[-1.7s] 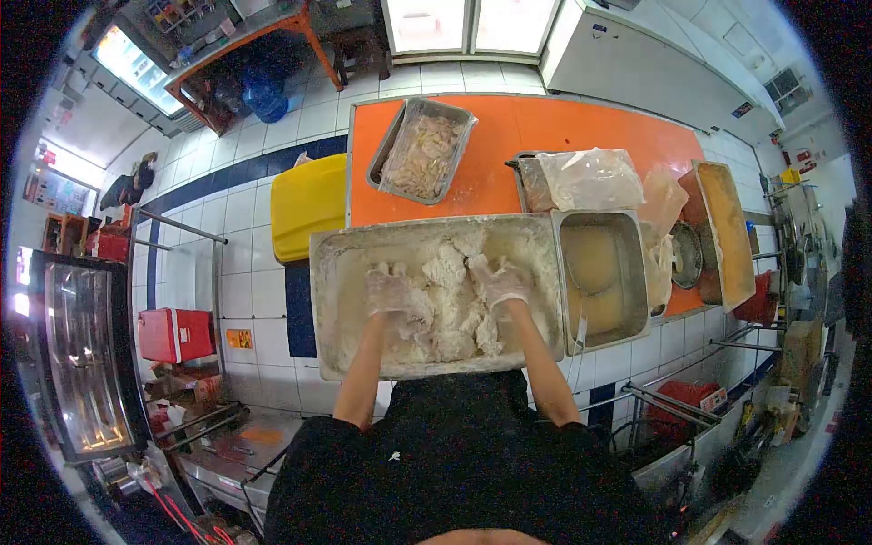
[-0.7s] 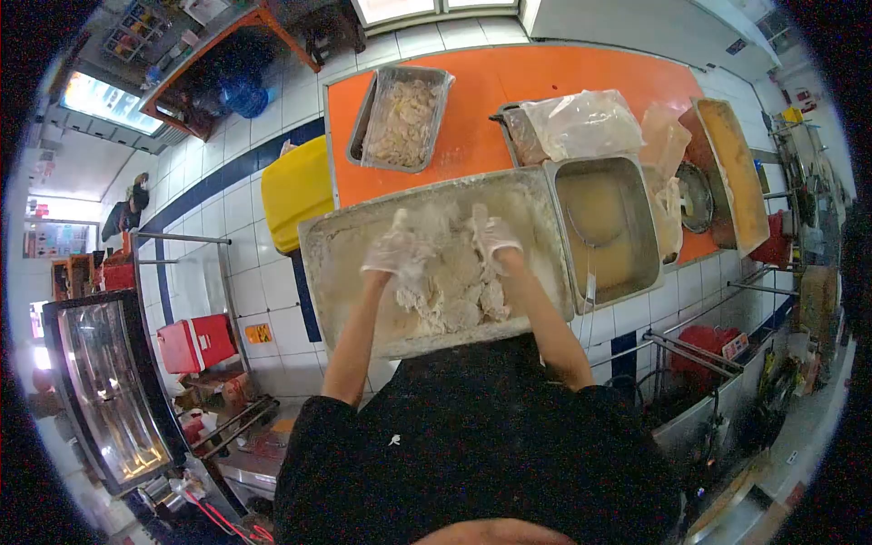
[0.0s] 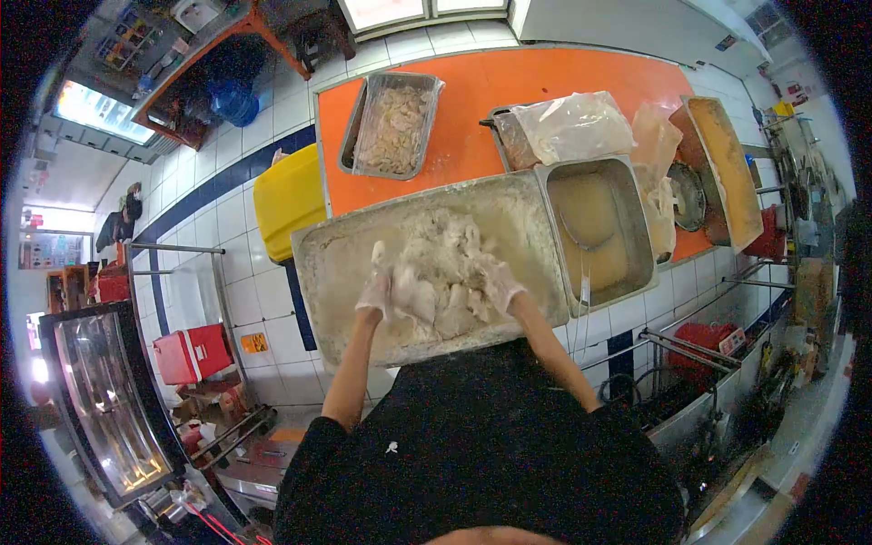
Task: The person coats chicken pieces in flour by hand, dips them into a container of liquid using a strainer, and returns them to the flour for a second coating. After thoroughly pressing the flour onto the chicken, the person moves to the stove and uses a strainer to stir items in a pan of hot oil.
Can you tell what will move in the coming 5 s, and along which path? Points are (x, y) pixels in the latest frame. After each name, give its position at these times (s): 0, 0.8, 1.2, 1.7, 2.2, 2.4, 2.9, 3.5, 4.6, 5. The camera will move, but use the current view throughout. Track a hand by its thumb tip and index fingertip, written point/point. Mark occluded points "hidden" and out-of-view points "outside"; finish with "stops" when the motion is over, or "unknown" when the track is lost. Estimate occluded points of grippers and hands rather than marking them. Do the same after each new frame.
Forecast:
flour-coated chicken pieces: (440, 279) (414, 283) (438, 273) (448, 270) (457, 269) (455, 278) (450, 275) stops
left hand: (399, 276)/(403, 265) (376, 269)/(388, 264) (410, 275)/(404, 263) (408, 258)/(398, 242) (439, 252)/(442, 243) (426, 262)/(425, 254) (430, 264)/(426, 248) (456, 268)/(456, 258) (422, 247)/(422, 237) (432, 268)/(438, 249)
right hand: (478, 269)/(471, 259) (469, 252)/(470, 250) (452, 286)/(447, 266) (488, 245)/(490, 235) (480, 228)/(476, 231) (495, 247)/(507, 240) (474, 268)/(472, 249) (478, 258)/(476, 255) (489, 240)/(492, 231) (484, 227)/(485, 237)

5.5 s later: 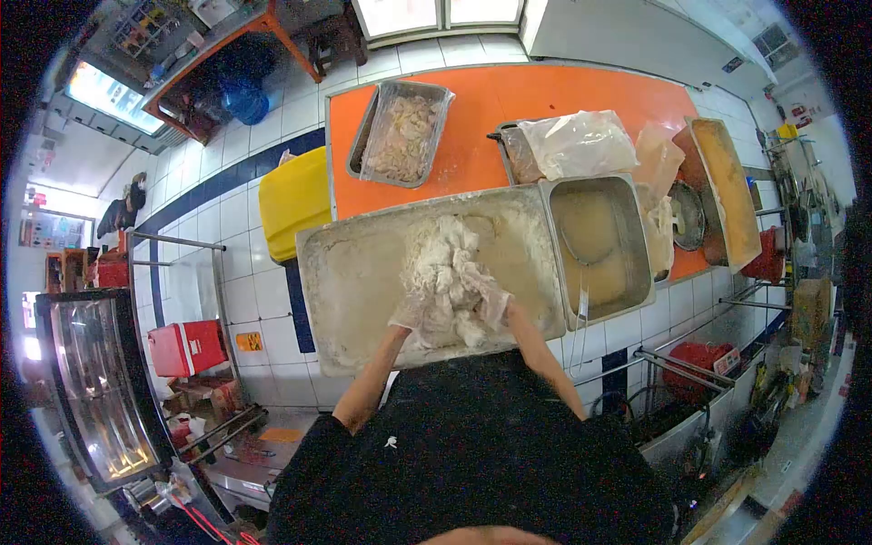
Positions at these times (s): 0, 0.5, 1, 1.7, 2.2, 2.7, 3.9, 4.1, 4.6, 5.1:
flour-coated chicken pieces: (451, 279) (436, 267) (431, 277) (431, 279) (438, 285) (430, 284) (409, 283) stops
left hand: (435, 292)/(432, 274) (405, 261)/(388, 249) (385, 284)/(385, 272) (402, 266)/(407, 258) (413, 297)/(413, 280) (389, 252)/(391, 252) (450, 314)/(443, 300) (493, 350)/(484, 333) (478, 303)/(470, 299) (464, 412)/(451, 407)
right hand: (468, 290)/(462, 270) (450, 244)/(471, 222) (469, 254)/(471, 244) (458, 264)/(450, 254) (463, 294)/(461, 285) (476, 253)/(475, 247) (428, 269)/(428, 280) (438, 237)/(438, 246) (473, 283)/(464, 284) (476, 407)/(467, 392)

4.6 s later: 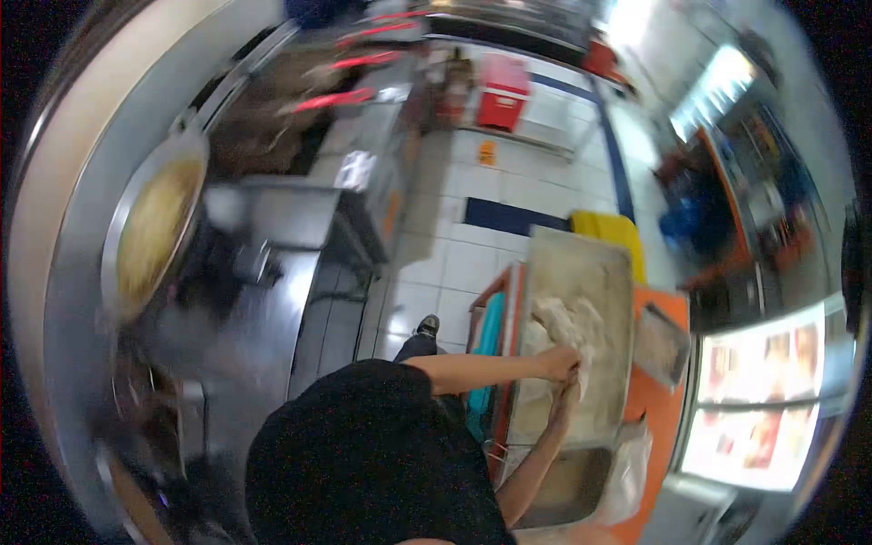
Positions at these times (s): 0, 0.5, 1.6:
left hand: (571, 373)/(573, 368) (523, 337)/(526, 327) (160, 419)/(160, 419)
right hand: (574, 373)/(569, 366) (522, 349)/(529, 344) (360, 404)/(361, 400)

